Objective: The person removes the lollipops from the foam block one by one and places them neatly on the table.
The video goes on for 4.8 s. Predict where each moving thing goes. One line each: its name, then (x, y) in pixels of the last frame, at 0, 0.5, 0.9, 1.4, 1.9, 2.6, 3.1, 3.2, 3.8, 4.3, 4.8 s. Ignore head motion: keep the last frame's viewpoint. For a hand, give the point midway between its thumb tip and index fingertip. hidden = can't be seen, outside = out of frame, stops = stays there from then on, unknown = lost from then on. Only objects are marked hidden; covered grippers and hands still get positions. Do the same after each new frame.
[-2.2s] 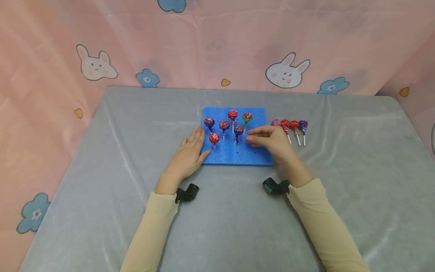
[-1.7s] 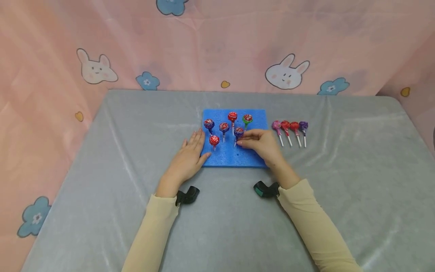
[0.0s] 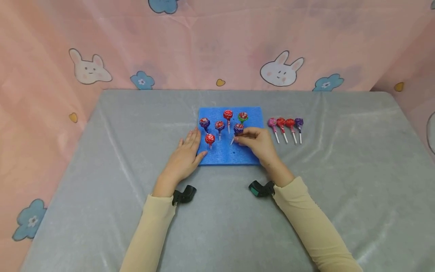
purple lollipop: (238, 131) (239, 130) (243, 127) (264, 116) (282, 110) (308, 109) (322, 113) (321, 114) (311, 123) (308, 126) (309, 126)
right hand: (242, 138) (243, 136) (247, 134) (265, 125) (283, 119) (307, 116) (320, 121) (320, 122) (315, 129) (315, 131) (314, 133)

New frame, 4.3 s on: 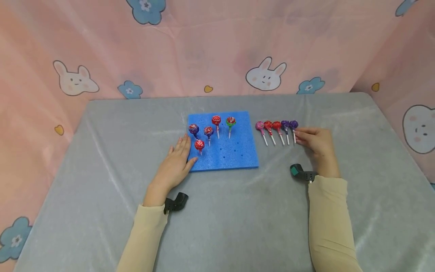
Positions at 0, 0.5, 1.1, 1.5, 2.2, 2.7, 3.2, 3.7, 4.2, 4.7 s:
right hand: (300, 132) (300, 134) (299, 135) (302, 129) (280, 121) (256, 123) (244, 120) (238, 129) stops

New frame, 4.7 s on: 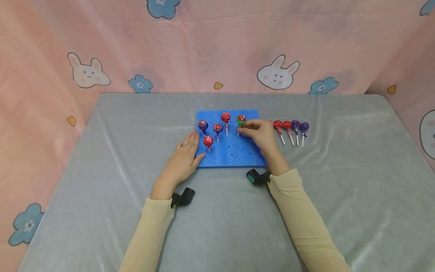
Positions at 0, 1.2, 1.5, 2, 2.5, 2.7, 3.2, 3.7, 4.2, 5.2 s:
green lollipop: (241, 121) (245, 118) (245, 117) (262, 120) (279, 124) (280, 131) (278, 144) (273, 146) stops
right hand: (246, 129) (248, 124) (249, 124) (264, 128) (281, 133) (286, 139) (286, 150) (285, 151) (283, 154) (284, 139)

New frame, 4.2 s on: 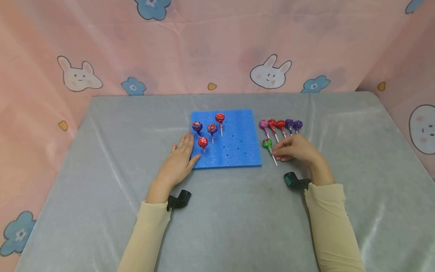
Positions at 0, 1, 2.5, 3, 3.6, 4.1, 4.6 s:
red lollipop: (220, 119) (220, 119) (219, 119) (221, 119) (231, 118) (240, 117) (261, 122)
right hand: (278, 153) (278, 138) (227, 127) (227, 128) (232, 126) (241, 126) (261, 131)

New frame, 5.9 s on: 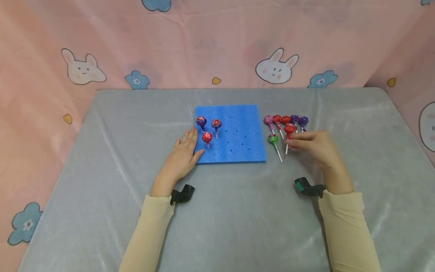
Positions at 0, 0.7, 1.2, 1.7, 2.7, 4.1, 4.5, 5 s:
red lollipop: (290, 131) (284, 138) (284, 137) (282, 138) (282, 139) hidden (282, 139) (282, 139)
right hand: (293, 140) (291, 146) (291, 145) (289, 146) (292, 145) (246, 126) (231, 122) (223, 123)

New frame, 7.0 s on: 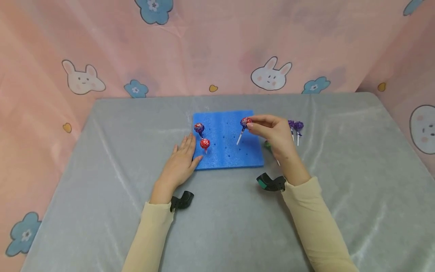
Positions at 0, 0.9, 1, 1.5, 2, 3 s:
blue-purple lollipop with red top: (245, 124) (286, 129) (288, 130) (292, 136) (295, 139) (288, 144)
right hand: (253, 122) (295, 127) (296, 128) (301, 133) (304, 137) (296, 140)

